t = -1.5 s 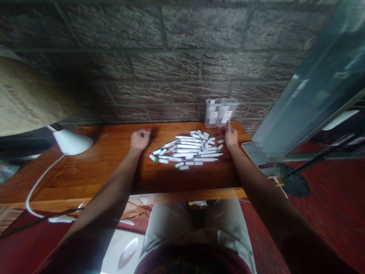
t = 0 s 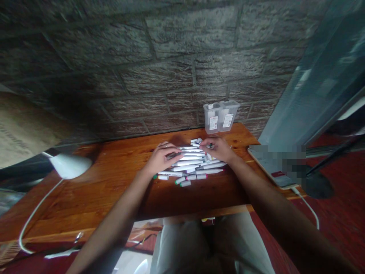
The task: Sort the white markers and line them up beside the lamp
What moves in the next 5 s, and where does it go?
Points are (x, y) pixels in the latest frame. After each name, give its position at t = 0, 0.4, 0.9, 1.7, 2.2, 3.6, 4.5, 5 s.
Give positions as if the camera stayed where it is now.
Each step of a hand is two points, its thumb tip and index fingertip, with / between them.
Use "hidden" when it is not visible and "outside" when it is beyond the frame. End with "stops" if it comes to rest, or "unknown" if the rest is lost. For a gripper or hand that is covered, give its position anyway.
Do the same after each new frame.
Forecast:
white marker: hidden hidden (176, 155) (194, 132) (172, 137) (120, 161) (119, 161) (122, 161)
left hand: (181, 157)/(182, 153) (182, 160)/(183, 157) (178, 154)/(179, 150) (179, 149)/(179, 146) (169, 137)/(172, 134) (131, 154)/(125, 156) (133, 151)/(129, 153) (132, 154)/(129, 155)
right hand: (201, 145)/(201, 147) (207, 137)/(208, 144) (206, 137)/(206, 143) (198, 140)/(196, 135) (185, 151)/(184, 142) (210, 132)/(210, 139) (185, 170)/(186, 168) (187, 170)/(189, 168)

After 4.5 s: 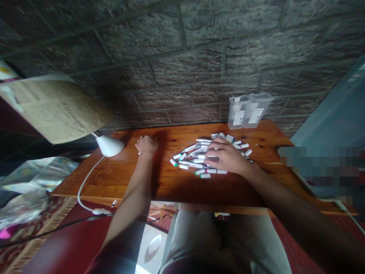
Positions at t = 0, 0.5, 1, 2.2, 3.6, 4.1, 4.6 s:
white marker: hidden hidden hidden hidden (216, 137) (207, 136) (182, 129)
left hand: (157, 139)/(153, 140) (156, 141)/(153, 142) (158, 139)/(153, 140) (206, 148)/(210, 143) (210, 151)/(213, 146) (202, 136)/(203, 145) (182, 129)/(182, 134)
right hand: (206, 163)/(206, 160) (208, 163)/(209, 161) (209, 165)/(211, 163) (212, 146)/(209, 142) (214, 141)/(212, 139) (212, 148)/(208, 140) (215, 145)/(213, 130)

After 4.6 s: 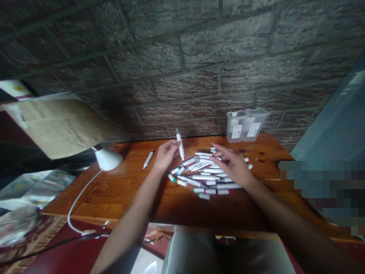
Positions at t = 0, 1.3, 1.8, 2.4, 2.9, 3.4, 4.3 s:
white marker: (180, 145) (141, 159) (143, 159) (142, 158) (141, 161) stops
left hand: (180, 144)/(180, 148) (148, 157)/(144, 158) (146, 157)/(144, 157) (146, 156)/(142, 154) (172, 155)/(173, 154) (170, 154)/(171, 154) (191, 155)/(195, 154)
right hand: (213, 160)/(211, 145) (218, 157)/(217, 155) (218, 158)/(216, 160) (219, 156)/(218, 158) (219, 159)/(217, 160) (217, 161)/(216, 160) (213, 156)/(211, 154)

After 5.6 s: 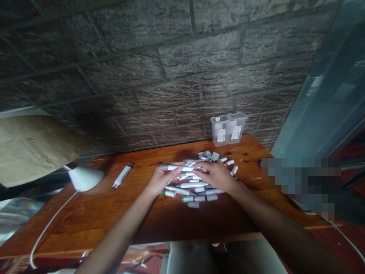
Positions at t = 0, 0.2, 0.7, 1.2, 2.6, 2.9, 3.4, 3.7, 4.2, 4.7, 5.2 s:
white marker: (178, 168) (180, 169) (176, 162) (140, 172) (133, 171) (133, 170) (134, 171) (134, 171) (134, 172) stops
white marker with orange tip: hidden hidden hidden hidden (196, 165) (196, 163) (197, 154) (210, 138) (209, 141) (204, 148) (202, 149)
left hand: (181, 170)/(184, 164) (182, 170)/(184, 165) (175, 161)/(177, 159) (142, 169)/(137, 173) (138, 168)/(135, 169) (138, 168)/(134, 169) (139, 170)/(134, 170) (137, 170)/(134, 170) (138, 170)/(134, 170) (138, 168)/(133, 166) (159, 161)/(160, 161)
right hand: (195, 172)/(192, 169) (193, 173)/(193, 170) (192, 173)/(192, 169) (196, 174)/(195, 173) (204, 166)/(202, 163) (203, 166)/(203, 166) (207, 154)/(206, 154) (219, 144)/(220, 145) (216, 146)/(215, 150) (209, 157)/(208, 154) (205, 161)/(203, 156)

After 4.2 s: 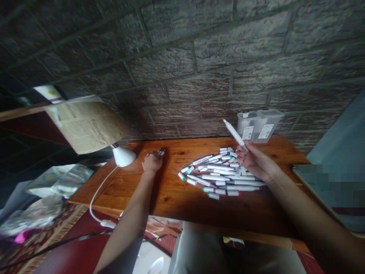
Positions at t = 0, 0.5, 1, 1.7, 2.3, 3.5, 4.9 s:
white marker with orange tip: (236, 135) (230, 142) (227, 142) (219, 146) (217, 147) (230, 149) (169, 158)
left hand: (162, 155)/(159, 155) (163, 153)/(159, 152) (183, 149)/(183, 149) (217, 145)/(220, 147) (220, 149)/(217, 150) (230, 163)/(225, 157) (169, 154)/(167, 157)
right hand: (243, 141)/(241, 145) (234, 151)/(232, 149) (230, 155)/(227, 149) (226, 157)/(221, 155) (223, 161)/(220, 158) (236, 149)/(242, 150) (227, 155)/(227, 158)

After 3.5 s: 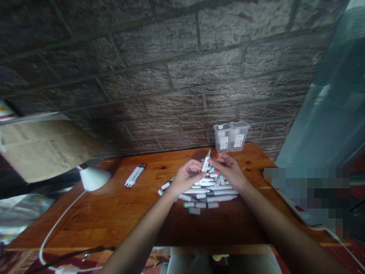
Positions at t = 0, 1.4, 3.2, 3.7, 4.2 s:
white marker with orange tip: (206, 163) (147, 175) (140, 176) (144, 176) (144, 176)
white marker: hidden hidden (194, 181) (199, 181) (197, 166)
left hand: (208, 176)/(203, 170) (149, 171)/(147, 174) (142, 174)/(141, 170) stops
right hand: (211, 162)/(218, 162) (205, 169)/(206, 171) (201, 182)/(200, 180) (203, 182)/(201, 180) (205, 170)/(202, 166)

